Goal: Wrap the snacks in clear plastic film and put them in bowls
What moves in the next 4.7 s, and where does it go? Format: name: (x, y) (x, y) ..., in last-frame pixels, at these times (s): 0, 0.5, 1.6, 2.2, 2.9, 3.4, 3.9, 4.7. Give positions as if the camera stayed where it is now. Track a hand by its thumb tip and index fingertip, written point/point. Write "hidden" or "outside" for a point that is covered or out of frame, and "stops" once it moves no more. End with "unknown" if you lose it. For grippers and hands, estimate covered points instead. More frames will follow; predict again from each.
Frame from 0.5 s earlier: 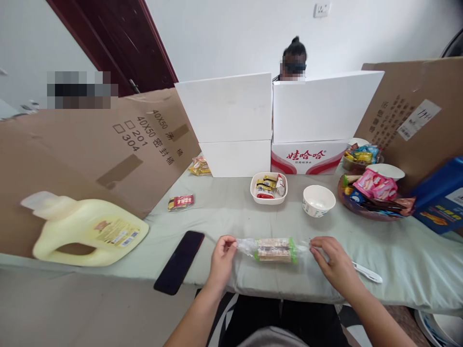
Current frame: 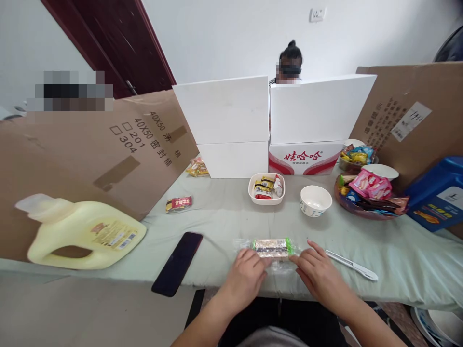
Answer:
green-ended snack bar packet: (273, 249) (273, 249) (267, 236) (268, 192) (268, 196) stops
clear plastic film sheet: (273, 258) (279, 268) (268, 263) (267, 260) (267, 260) (268, 261) (277, 258) (274, 259)
left hand: (264, 272)/(272, 266) (268, 265)/(281, 253) (262, 237)/(264, 217) (263, 196)/(273, 191) (274, 192)/(269, 191) (258, 242)/(257, 230) (271, 258)/(271, 234) (227, 300)/(243, 282)
right hand: (300, 270)/(288, 260) (302, 259)/(290, 248) (298, 252)/(288, 242) (297, 252)/(287, 242) (297, 251)/(288, 242) (300, 264)/(292, 251) (288, 236)/(287, 224) (321, 310)/(308, 279)

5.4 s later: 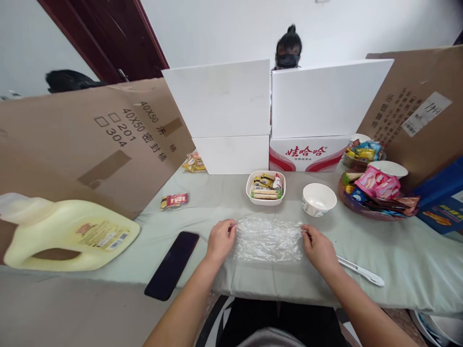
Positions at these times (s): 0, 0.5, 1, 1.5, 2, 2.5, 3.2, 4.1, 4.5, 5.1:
clear plastic film sheet: (269, 240) (272, 241) (266, 240) (263, 241) (268, 249) (270, 251) (265, 248) (275, 253) stops
left hand: (233, 226)/(236, 226) (253, 232)/(253, 226) (276, 261)/(275, 231) (226, 262)/(235, 252) (222, 252)/(226, 254) (233, 234)/(235, 233) (253, 254)/(250, 233) (269, 284)/(281, 261) (268, 281)/(278, 257) (269, 245)/(271, 245)
right hand: (305, 234)/(300, 229) (299, 232)/(297, 227) (277, 246)/(275, 227) (304, 272)/(299, 258) (312, 268)/(308, 269) (307, 250)/(308, 254) (275, 280)/(273, 247) (293, 261)/(286, 256) (274, 232)/(270, 224) (279, 233)/(273, 226)

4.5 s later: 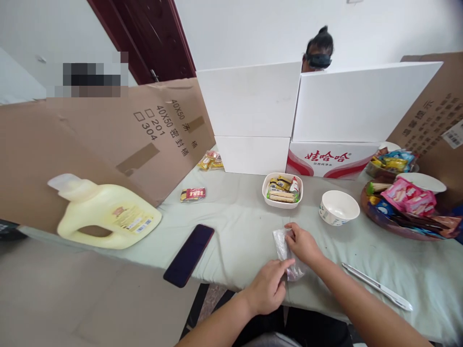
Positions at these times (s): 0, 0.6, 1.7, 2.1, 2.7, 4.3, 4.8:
clear plastic film sheet: (289, 254) (287, 255) (293, 269) (293, 269) (288, 251) hidden hidden
left hand: (281, 285)/(294, 261) (283, 248)/(286, 248) (291, 269)/(300, 255) (291, 270)/(299, 248) (278, 253)/(289, 230) (278, 252)/(292, 247) (220, 199)/(222, 192)
right hand: (289, 236)/(285, 227) (293, 237)/(288, 229) (301, 298)/(293, 299) (300, 299)/(292, 301) (294, 240)/(291, 242) (318, 192)/(321, 190) unknown

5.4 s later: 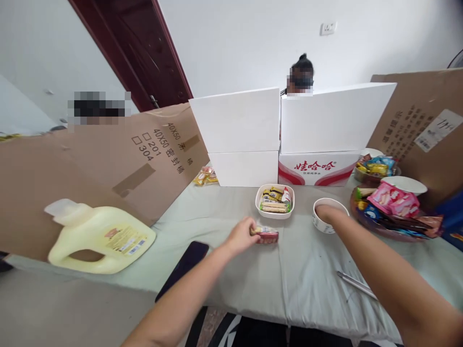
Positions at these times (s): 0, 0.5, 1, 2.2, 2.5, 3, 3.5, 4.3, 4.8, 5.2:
red and yellow snack packets: (265, 235) (283, 256) (278, 259) (288, 257) (288, 257) (288, 257) (288, 257) (304, 273) (302, 261) (297, 261)
clear plastic film sheet: (265, 235) (282, 256) (278, 258) (289, 256) (283, 255) (291, 298) (298, 312) (301, 302) (301, 302) (292, 283)
left hand: (255, 237)/(255, 229) (273, 267)/(283, 262) (272, 265)/(276, 254) (244, 248)/(242, 243) (270, 257)/(262, 240) (251, 305)/(266, 308) (281, 285)/(285, 258) (302, 284)/(306, 263) (296, 269)/(303, 253) (292, 269)/(298, 254)
right hand: (312, 218)/(314, 215) (342, 252)/(337, 244) (294, 257)/(289, 257) (347, 263)/(340, 256) (303, 261)/(302, 243) (313, 337)/(314, 344) (311, 280)/(303, 262) (303, 291)/(299, 253) (304, 279)/(304, 249) (302, 278)/(304, 248)

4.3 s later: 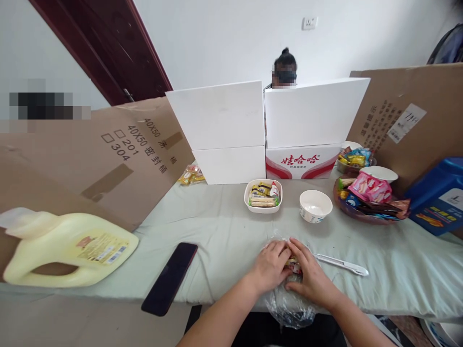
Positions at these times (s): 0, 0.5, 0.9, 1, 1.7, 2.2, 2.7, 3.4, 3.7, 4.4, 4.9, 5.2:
red and yellow snack packets: (292, 262) (290, 251) (285, 252) (280, 250) (251, 180) (263, 190) stops
clear plastic film sheet: (289, 297) (289, 297) (280, 272) (277, 271) (272, 267) (272, 267) (270, 271) (268, 282) (268, 285) (265, 270) (266, 261) (266, 259)
left hand: (291, 272)/(294, 252) (285, 259)/(291, 244) (281, 260)/(286, 245) (279, 261)/(282, 247) (255, 187)/(252, 178) (271, 229)/(276, 223) (248, 256)/(253, 244) (251, 264)/(250, 240) (218, 293)/(224, 274) (219, 264)/(222, 264) (227, 248)/(224, 242) (227, 247)/(232, 245)
right hand: (292, 279)/(287, 244) (292, 268)/(292, 240) (291, 267)/(291, 239) (291, 268)/(291, 239) (284, 278)/(283, 245) (284, 278)/(281, 247) (287, 260)/(284, 249) (284, 261)/(290, 234) (319, 322)/(309, 275) (313, 284)/(309, 270) (306, 261)/(308, 254) (305, 263)/(302, 256)

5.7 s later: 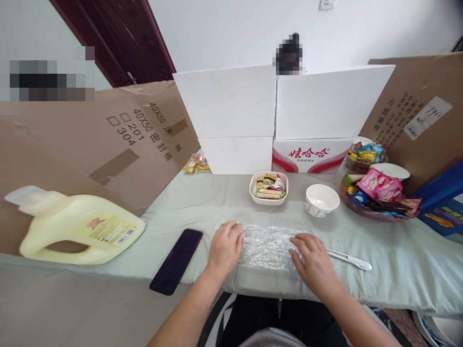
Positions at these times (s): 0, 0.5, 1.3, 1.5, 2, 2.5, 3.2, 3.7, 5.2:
clear plastic film sheet: (268, 248) (271, 251) (265, 265) (269, 264) (272, 257) (271, 256) (289, 278) (274, 258) (270, 254)
left hand: (242, 235)/(245, 225) (265, 255)/(263, 231) (218, 271)/(226, 270) (221, 263)/(226, 266) (233, 242)/(236, 242) (270, 275)/(269, 246) (290, 296)/(292, 277) (285, 315)/(280, 259) (264, 252)/(270, 250)
right hand: (291, 250)/(289, 240) (283, 260)/(286, 234) (307, 295)/(304, 296) (314, 291)/(310, 290) (311, 256)/(311, 256) (272, 290)/(272, 253) (323, 319)/(311, 317) (289, 252)/(283, 245) (283, 274)/(276, 255)

